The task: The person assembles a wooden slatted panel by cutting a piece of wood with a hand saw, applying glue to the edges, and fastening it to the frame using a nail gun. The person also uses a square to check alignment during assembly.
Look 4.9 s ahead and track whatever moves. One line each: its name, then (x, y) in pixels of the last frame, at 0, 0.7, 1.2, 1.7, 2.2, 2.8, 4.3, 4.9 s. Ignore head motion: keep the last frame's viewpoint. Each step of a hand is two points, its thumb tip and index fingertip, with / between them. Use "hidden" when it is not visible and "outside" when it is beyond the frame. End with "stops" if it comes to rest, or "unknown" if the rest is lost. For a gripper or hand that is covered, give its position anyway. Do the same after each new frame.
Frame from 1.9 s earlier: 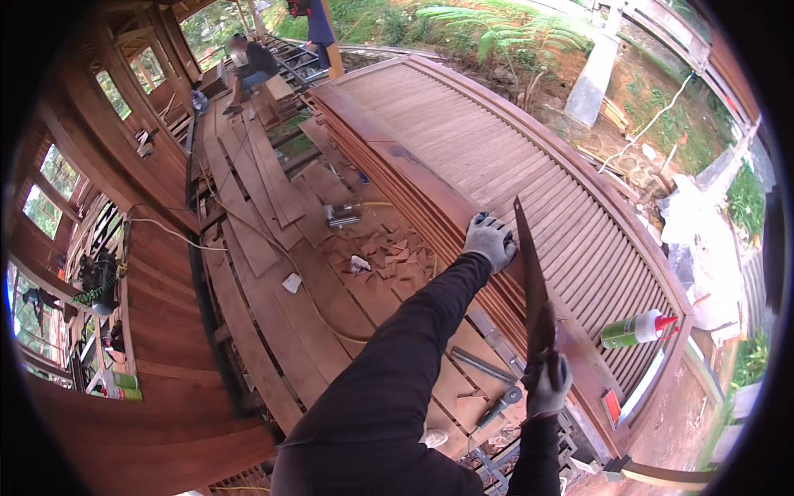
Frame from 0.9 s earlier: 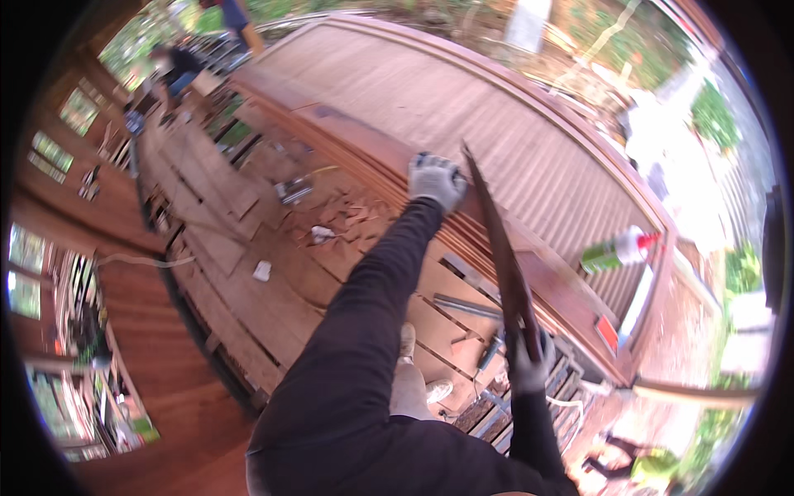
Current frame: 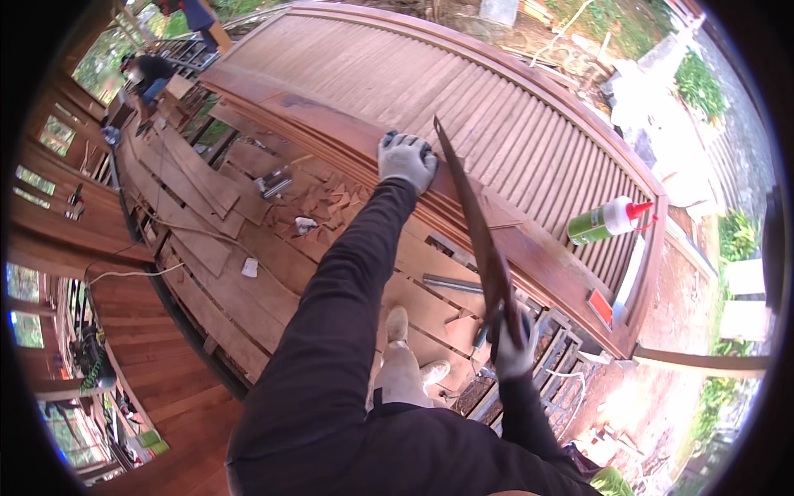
hand saw: (486, 248) (486, 256) (482, 241) (479, 228) (473, 224) (539, 311) (504, 338) (481, 292)
reddish wooden board with dark stain: (370, 139) (373, 143) (375, 139) (371, 139) (370, 139) (363, 146) (349, 156) (308, 130)
left hand: (431, 158)/(425, 152) (431, 161)/(425, 153) (431, 159)/(426, 151) (429, 158)/(426, 150) (425, 160)/(421, 152) (431, 165)/(426, 157) (310, 121)/(263, 136) (333, 122)/(316, 73)
right hand: (499, 320)/(496, 318) (494, 330)/(492, 327) (494, 313)/(493, 308) (492, 309)/(491, 307) (483, 300)/(485, 298) (535, 389)/(534, 384) (471, 405)/(476, 402) (435, 391)/(435, 389)

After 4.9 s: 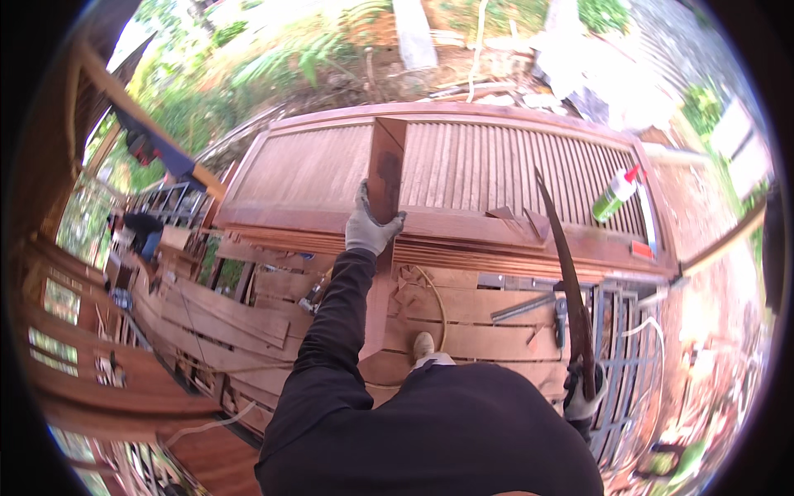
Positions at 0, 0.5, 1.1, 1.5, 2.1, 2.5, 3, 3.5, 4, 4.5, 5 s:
hand saw: (572, 288) (522, 277) (518, 324) (507, 327) (513, 281) (510, 285) (524, 270) (532, 259) stops
reddish wooden board with dark stain: (381, 236) (430, 224) (464, 226) (480, 221) (497, 230) (503, 232) stops
left hand: (401, 221)/(363, 184) (458, 236)/(460, 195) (482, 241)/(492, 205) (499, 240)/(506, 206) (514, 248)/(513, 216) stops
right hand: (579, 369)/(577, 367) (503, 360)/(505, 355) (474, 385)/(476, 382) (454, 383)/(457, 380) (465, 321)/(467, 320) (456, 329)/(456, 328) (480, 303)/(481, 308) (491, 291)/(490, 297) (495, 292)/(495, 298) stops

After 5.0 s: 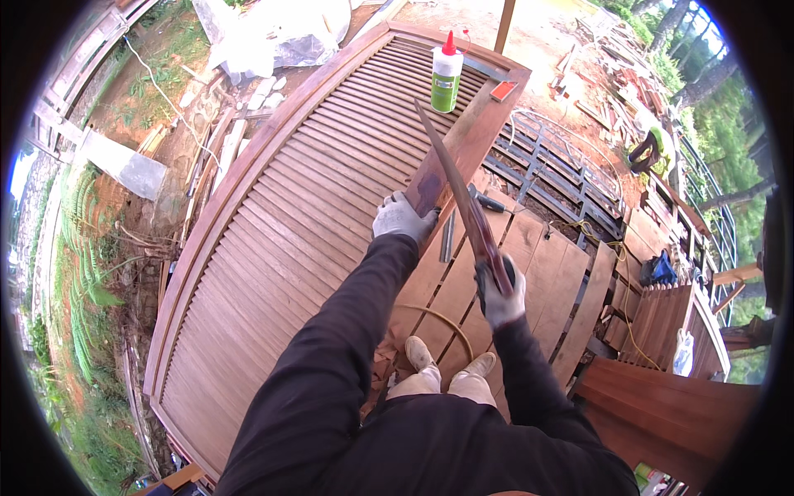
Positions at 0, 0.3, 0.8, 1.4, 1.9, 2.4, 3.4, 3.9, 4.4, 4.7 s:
hand saw: (468, 205) (473, 226) (470, 209) (467, 199) (465, 201) (470, 212) (477, 242) (480, 244) (481, 249) (462, 181)
right hand: (483, 270)/(485, 271) (492, 300)/(494, 301) (487, 283)/(487, 283) (482, 265)/(483, 264) (482, 261)/(483, 263) (487, 282)/(489, 283) (492, 310)/(493, 308) (496, 314)/(496, 312) (495, 315)/(496, 316) (479, 240)/(481, 239)

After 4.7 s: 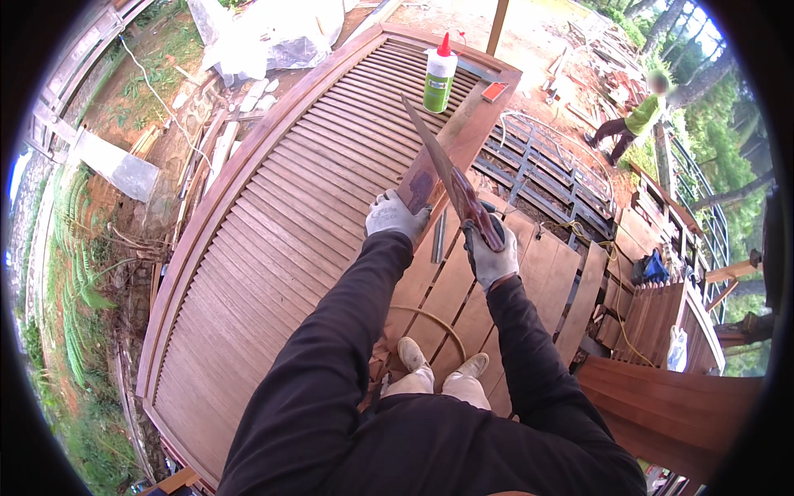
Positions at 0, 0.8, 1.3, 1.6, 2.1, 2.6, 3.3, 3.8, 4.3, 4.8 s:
hand saw: (452, 177) (467, 225) (465, 208) (470, 236) (472, 254) (476, 259) (455, 185) (453, 177) (455, 178) (455, 185)
right hand: (469, 235)/(472, 235) (489, 296)/(489, 298) (484, 267)/(485, 268) (489, 303)/(489, 303) (486, 317)/(487, 319) (491, 322)/(492, 326) (472, 252)/(476, 254) (468, 235)/(470, 237) (473, 235)/(476, 235) (475, 242)/(475, 240)

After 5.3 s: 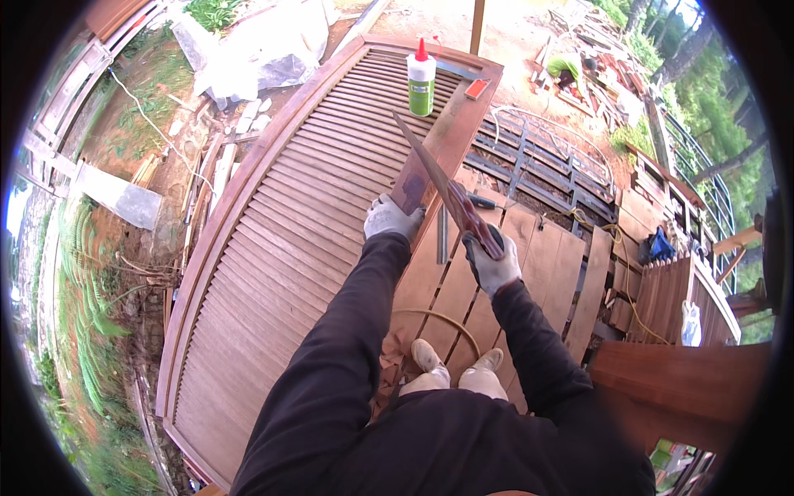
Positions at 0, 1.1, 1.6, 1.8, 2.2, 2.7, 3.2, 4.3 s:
hand saw: (447, 188) (476, 251) (478, 254) (469, 214) (479, 245) (474, 234) (528, 271) (409, 140)
reddish wooden board with dark stain: (396, 218) (383, 221) (384, 220) (388, 216) (383, 219) (385, 220) (390, 219) (373, 328)
left hand: (421, 210)/(386, 204) (410, 213)/(375, 207) (409, 210)/(375, 204) (413, 210)/(378, 203) (408, 216)/(371, 207) (410, 214)/(375, 207) (417, 211)/(377, 200) (396, 340)/(348, 342)
right hand: (471, 248)/(474, 247) (481, 305)/(485, 303) (483, 308)/(486, 305) (471, 267)/(476, 267) (485, 310)/(489, 305) (480, 294)/(485, 292) (533, 346)/(534, 340) (455, 169)/(452, 166)

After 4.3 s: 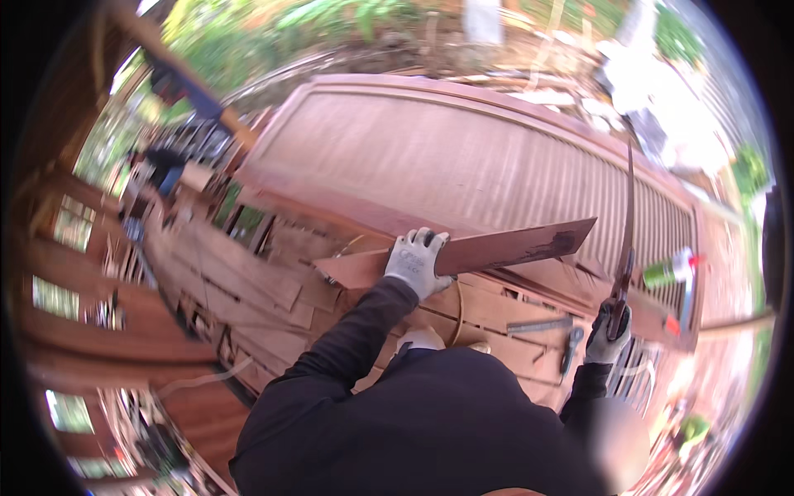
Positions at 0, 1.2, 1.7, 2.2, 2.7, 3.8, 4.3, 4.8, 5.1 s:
hand saw: (624, 254) (532, 198) stops
reddish wooden board with dark stain: (457, 255) (323, 366) (318, 281) (244, 287) (220, 305) (219, 246) (222, 256) (217, 231) (231, 192)
left hand: (447, 278)/(440, 235) (323, 392)/(312, 384) (304, 458)/(304, 461) (252, 308)/(230, 295) (228, 309)/(223, 318) (215, 250)/(216, 258) (217, 259)/(215, 262) (213, 232)/(213, 234) (226, 192)/(226, 194)
right hand: (606, 307)/(608, 304) (335, 374)/(332, 359) (315, 280)/(318, 270) (258, 292)/(247, 285) (277, 171)/(283, 162) (313, 176)/(327, 167) (304, 180)/(318, 170) stops

